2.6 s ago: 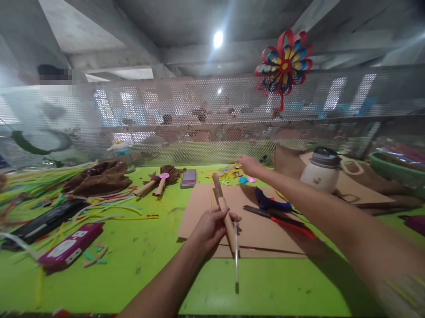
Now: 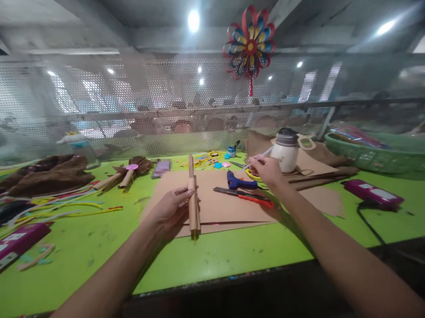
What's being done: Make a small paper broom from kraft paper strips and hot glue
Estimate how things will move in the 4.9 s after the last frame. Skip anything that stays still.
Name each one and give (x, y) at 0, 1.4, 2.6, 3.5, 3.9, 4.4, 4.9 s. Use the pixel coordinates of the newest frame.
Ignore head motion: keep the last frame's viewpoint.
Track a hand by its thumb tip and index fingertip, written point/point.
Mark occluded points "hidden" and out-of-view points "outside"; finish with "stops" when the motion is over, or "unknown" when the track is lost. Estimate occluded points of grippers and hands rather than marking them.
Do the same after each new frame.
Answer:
brown kraft paper broom with rolled handle: (193, 196) (189, 196) (185, 188) (189, 183) stops
translucent hot glue stick: (259, 158) (248, 168) (226, 194) (233, 195) (231, 196) (280, 180) (262, 184)
blue hot glue gun: (236, 183) (230, 163) (201, 187) (204, 183) stops
left hand: (195, 193)/(197, 188) (196, 191)/(193, 190) (195, 182)/(194, 186) (204, 185)/(200, 185) (202, 185)/(197, 186) (202, 187)/(195, 186) (204, 189)/(198, 187)
right hand: (248, 157)/(249, 162) (238, 173)/(237, 167) (217, 199)/(215, 195) (213, 195)/(218, 193) (214, 191)/(217, 193) (274, 162)/(247, 179) (250, 171)/(236, 185)

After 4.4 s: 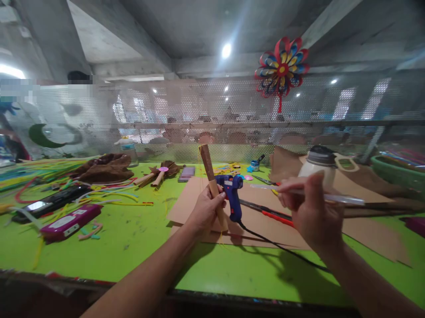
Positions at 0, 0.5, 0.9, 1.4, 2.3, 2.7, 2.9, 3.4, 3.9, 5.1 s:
translucent hot glue stick: (319, 195) (296, 197) (289, 194) (293, 193) (295, 208) (295, 207) (293, 203) (287, 194) (285, 193) (285, 209)
right hand: (312, 175)/(280, 190) (284, 182)/(267, 195) (266, 190)/(257, 183) (265, 191)/(261, 194) (266, 202)/(266, 196) (267, 200)/(265, 198) (265, 198)/(265, 198) (264, 191)/(264, 198) (263, 189)/(265, 199) (229, 200)/(224, 198)

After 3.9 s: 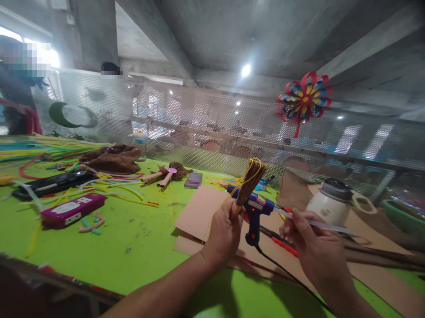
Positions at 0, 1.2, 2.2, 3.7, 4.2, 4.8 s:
brown kraft paper broom with rolled handle: (240, 201) (239, 200) (228, 201) (226, 196) (227, 195) (229, 198)
translucent hot glue stick: (319, 224) (316, 242) (341, 255) (322, 284) (326, 273) (327, 273)
blue hot glue gun: (256, 209) (256, 215) (272, 219) (266, 222) stops
left hand: (242, 209)/(242, 216) (249, 217)/(245, 215) (239, 200)/(238, 199) (242, 200)/(238, 201) stops
right hand: (293, 215)/(292, 226) (252, 219)/(242, 214) (254, 218)/(252, 221) (249, 217)/(245, 225) (250, 219)/(251, 222) (249, 224)/(250, 221)

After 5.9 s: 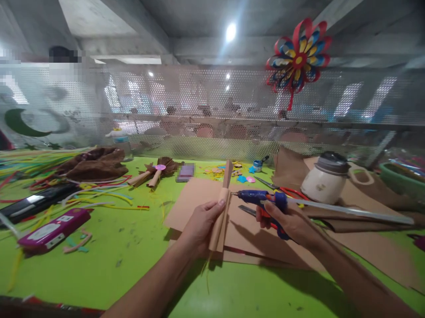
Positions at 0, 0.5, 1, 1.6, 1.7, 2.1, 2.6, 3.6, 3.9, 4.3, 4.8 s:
translucent hot glue stick: (349, 211) (349, 220) (351, 221) (350, 223) (352, 225) (352, 225) (354, 230) (352, 231) (348, 230) (343, 229) (338, 229)
blue hot glue gun: (267, 202) (268, 202) (268, 203) (268, 203) (269, 203) (268, 209) (267, 210) (266, 210) (266, 215) (265, 221) (264, 220)
right hand: (263, 201)/(259, 219) (261, 205)/(265, 222) (262, 207)/(267, 225) (261, 207)/(267, 225) (262, 207)/(266, 222) (260, 214)/(269, 231) (259, 217)/(270, 229) (260, 218)/(267, 224) unknown

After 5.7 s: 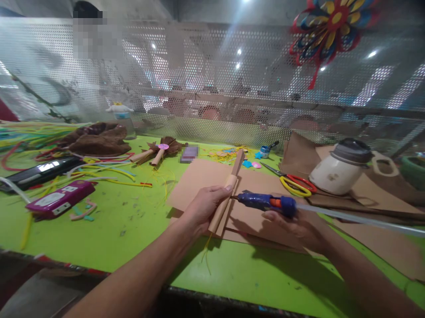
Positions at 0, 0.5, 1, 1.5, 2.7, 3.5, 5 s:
translucent hot glue stick: (360, 218) (356, 222) (351, 224) (352, 227) (349, 233) hidden (350, 230)
blue hot glue gun: (271, 204) (272, 211) (269, 212) (270, 214) (268, 225) hidden (266, 222)
right hand: (263, 210)/(265, 214) (263, 222)/(267, 224) (260, 222)/(263, 225) (260, 224)/(269, 229) (261, 237)/(271, 237) unknown

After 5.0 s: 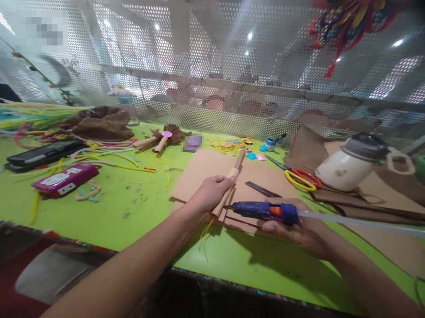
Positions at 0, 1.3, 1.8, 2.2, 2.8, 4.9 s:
translucent hot glue stick: (361, 224) (360, 220) (370, 203) (377, 202) (382, 210) (356, 218)
blue hot glue gun: (270, 212) (272, 209) (281, 195) (286, 189) (288, 186) (268, 211)
left hand: (240, 178)/(238, 188) (241, 178)/(236, 189) (245, 177)/(246, 184) (244, 175)/(243, 187) (244, 176)/(243, 186) (239, 176)/(238, 185)
right hand: (259, 224)/(267, 226) (265, 223)/(268, 224) (272, 203)/(268, 205) (276, 191)/(282, 206) (276, 189)/(275, 197) (259, 224)/(254, 221)

